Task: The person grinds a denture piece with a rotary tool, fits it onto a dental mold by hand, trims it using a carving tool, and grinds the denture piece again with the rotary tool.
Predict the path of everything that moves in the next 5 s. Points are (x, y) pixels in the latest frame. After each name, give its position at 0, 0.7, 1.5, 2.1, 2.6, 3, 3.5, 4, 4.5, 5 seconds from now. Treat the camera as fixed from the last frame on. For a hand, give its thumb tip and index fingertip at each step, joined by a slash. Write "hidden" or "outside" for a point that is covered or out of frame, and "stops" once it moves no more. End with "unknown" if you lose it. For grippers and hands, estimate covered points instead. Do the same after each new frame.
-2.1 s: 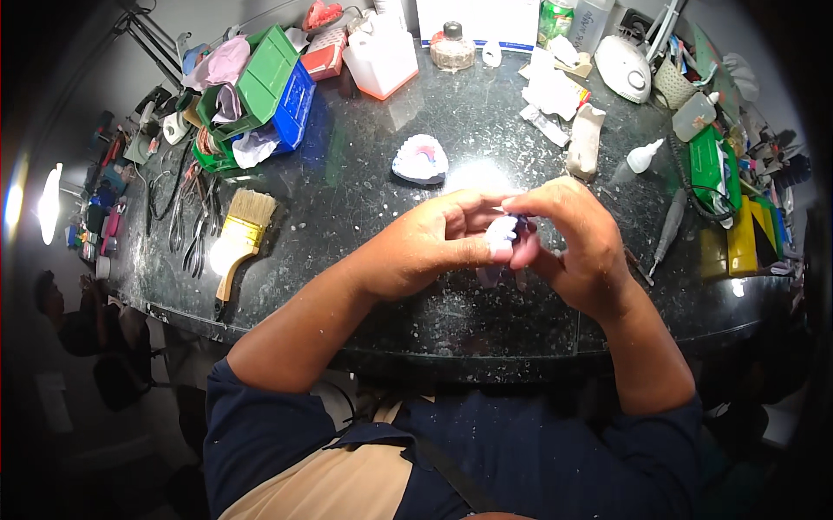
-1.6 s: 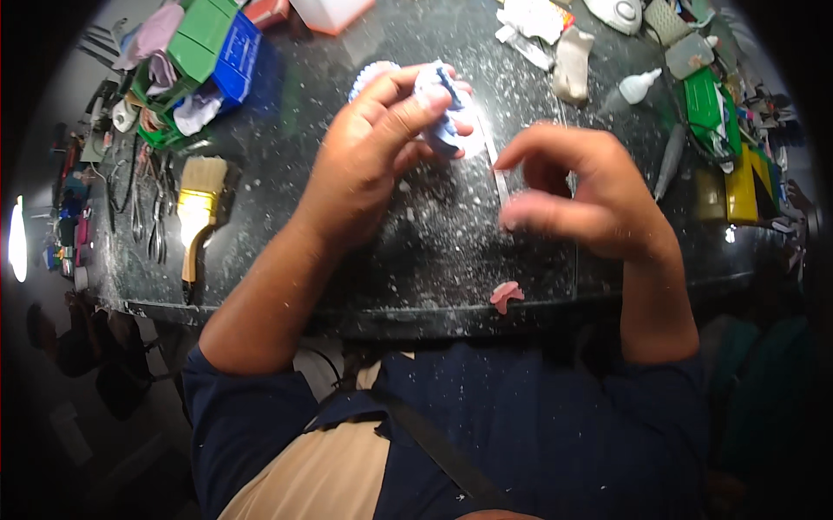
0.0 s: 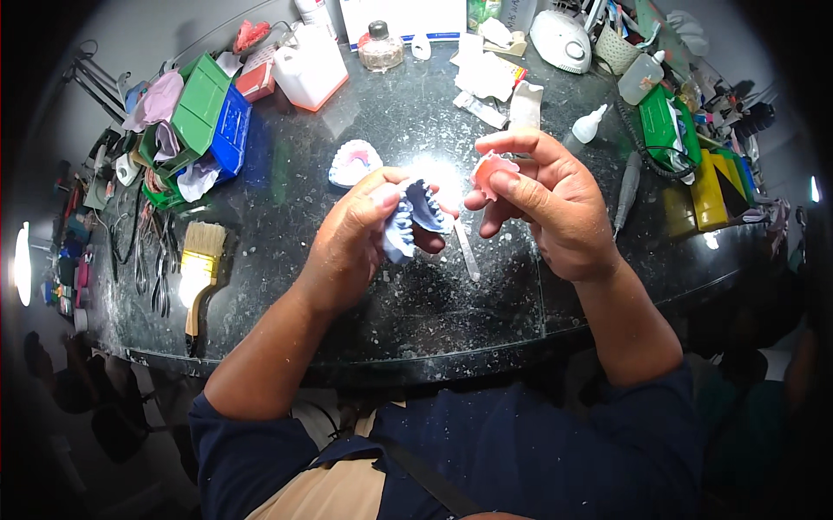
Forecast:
blue dental mold: (414, 216) (422, 203) (446, 232) (443, 253) stops
pink denture piece: (492, 174) (502, 162) (476, 177) (471, 212) (467, 233) (462, 226) (455, 227) (451, 228) (454, 222) (411, 201)
left hand: (382, 180)/(431, 181) (444, 232)/(427, 165) (448, 255)/(442, 206) (441, 245)/(442, 189) (442, 244)/(452, 209) (437, 249)/(439, 217) (438, 248)/(443, 206) (443, 251)/(448, 206) (441, 245)/(439, 216) (418, 211)/(406, 158)
right hand: (500, 164)/(476, 139) (518, 149)/(478, 137) (484, 183)/(475, 145) (476, 212)/(473, 192) (462, 229)/(463, 209) (463, 233)/(459, 209) (466, 228)/(464, 202) (466, 228)/(470, 209) (468, 224)/(470, 204) (481, 216)/(497, 207)

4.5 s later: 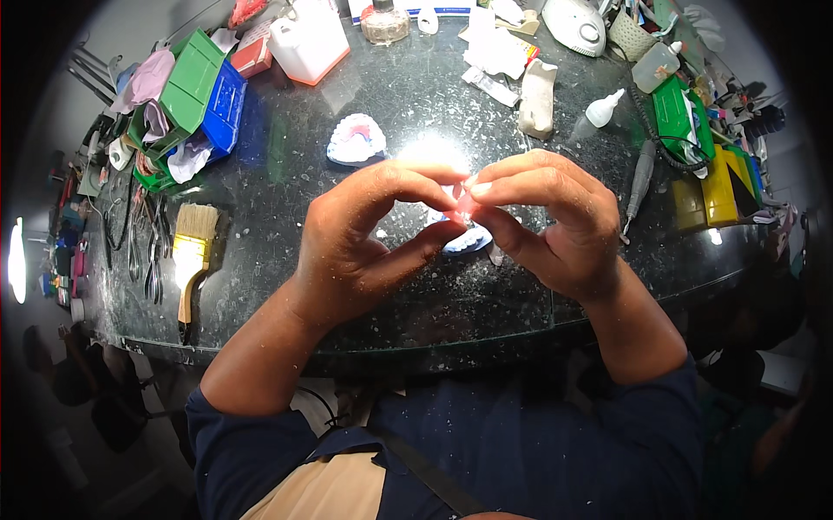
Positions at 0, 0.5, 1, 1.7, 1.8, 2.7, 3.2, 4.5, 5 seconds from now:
pink denture piece: (465, 204) (416, 180) (425, 189) (425, 187) (430, 189) (441, 196) (450, 195) (436, 184) (449, 177)
metal carving knife: (496, 255) (472, 216) (483, 186) (546, 167) (573, 147) (556, 197) (567, 228) (566, 222) (533, 230)
left hand: (448, 228)/(447, 197) (424, 191)/(412, 132) (429, 202)/(415, 134) (439, 206)/(438, 156) (443, 211)/(437, 156) (442, 219)/(446, 167) (437, 218)/(450, 162) (436, 205)/(439, 144) (425, 177)/(436, 141)
right hand: (479, 206)/(483, 185) (489, 198)/(506, 189) (501, 190)/(508, 183) (547, 144)/(512, 100) (560, 144)/(518, 110) (515, 179)/(517, 129) (541, 213)/(539, 205) (529, 213)/(537, 198) (489, 213)/(500, 198)

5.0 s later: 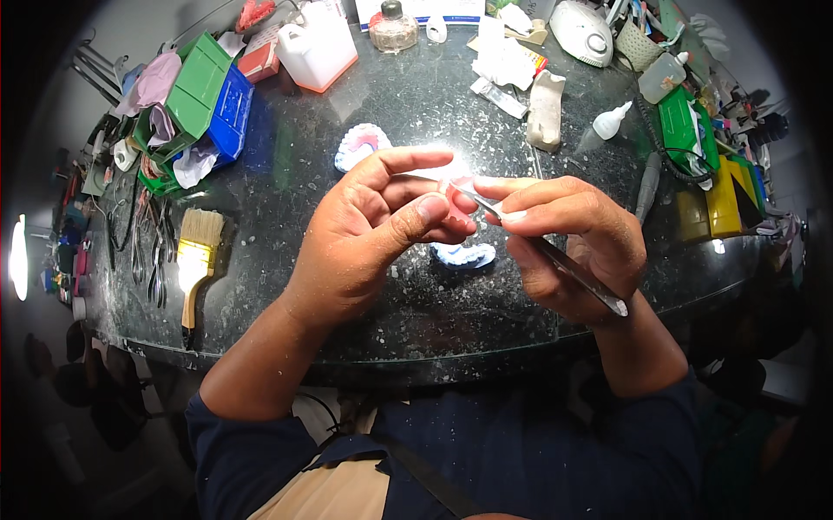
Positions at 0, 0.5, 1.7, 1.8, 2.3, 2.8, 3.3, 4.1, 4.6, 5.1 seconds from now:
pink denture piece: (459, 191) (452, 193) (462, 203) (466, 209) (467, 214) (474, 204) (473, 210) (477, 221) (480, 229) (477, 214)
metal carving knife: (541, 247) (555, 247) (561, 217) (544, 214) (544, 221) (550, 219) (546, 229) (546, 238) (545, 235) (524, 230)
left hand: (435, 192)/(446, 154) (435, 193)/(435, 176) (436, 191)/(454, 161) (433, 191)/(457, 163) (440, 199)/(460, 169) (444, 214)/(461, 182) (444, 219)/(457, 169) (447, 232)/(463, 184) (451, 240)/(470, 195) (450, 230)/(462, 203)
right hand: (498, 228)/(510, 215) (516, 214)/(527, 207) (513, 200)/(516, 176) (502, 202)/(506, 182) (495, 217)/(502, 195) (499, 219)/(509, 191) (491, 228)/(505, 199) (492, 233)/(504, 209) (487, 241)/(506, 208) (464, 243)/(491, 203)

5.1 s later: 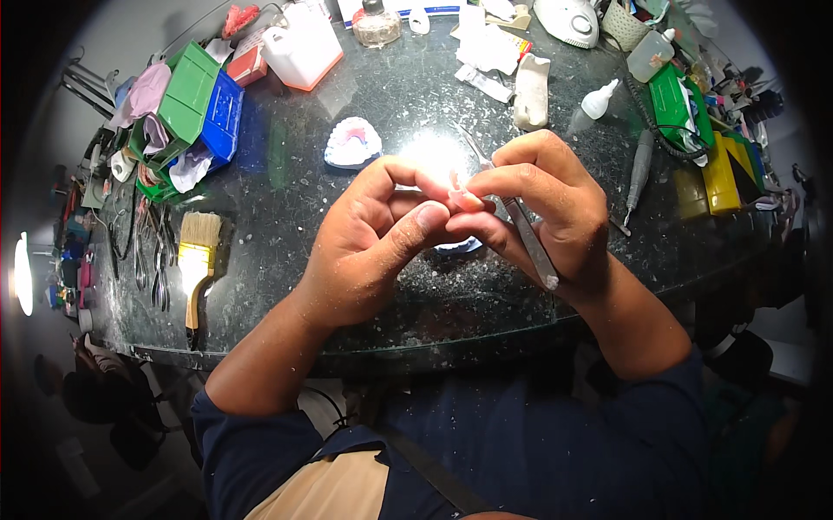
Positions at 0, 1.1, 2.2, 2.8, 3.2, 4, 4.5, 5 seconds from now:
blue dental mold: (457, 244) (457, 244) (457, 244) (457, 244) (457, 244) (452, 234) (450, 229) (447, 241)
pink denture piece: (463, 196) (462, 191) (430, 171) (386, 124) (437, 162) (465, 189) (466, 188) (452, 183)
metal carving knife: (513, 211) (519, 208) (523, 181) (493, 178) (477, 176) stops
left hand: (437, 213)/(448, 187) (442, 208)/(439, 163) (413, 177)/(424, 163) (355, 123)/(380, 113) (406, 155)/(417, 147) (415, 239)/(435, 212) (440, 242)/(447, 200) (439, 192)/(446, 150)
right hand: (453, 226)/(476, 185) (462, 208)/(473, 177) (478, 190)/(486, 155) (497, 165)/(481, 135) (487, 169)/(481, 140) (477, 198)/(478, 178) (476, 197)/(483, 182) (459, 202)/(467, 182)

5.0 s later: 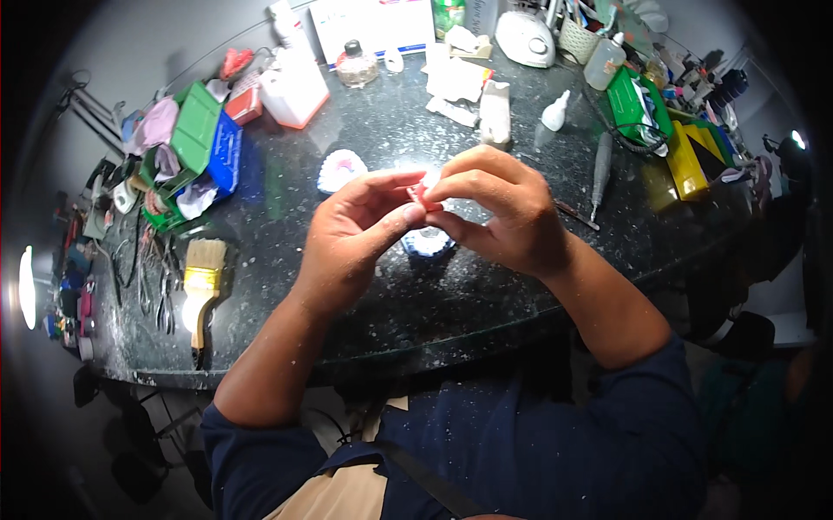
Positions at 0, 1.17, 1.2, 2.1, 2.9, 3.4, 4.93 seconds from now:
pink denture piece: (423, 196) (388, 158) (387, 157) (415, 187) (431, 210) stops
gray rotary tool handpiece: (601, 169) (569, 110) (564, 106) (469, 183) (459, 199) stops
left hand: (412, 205)/(417, 170) (363, 167)/(381, 128) (362, 166)/(378, 127) (407, 202)/(411, 162) (423, 222)/(426, 184) stops
right hand: (430, 211)/(433, 192) (568, 119)/(567, 99) (561, 112)/(561, 91) (440, 212)/(450, 170) (427, 241)/(462, 198) stops

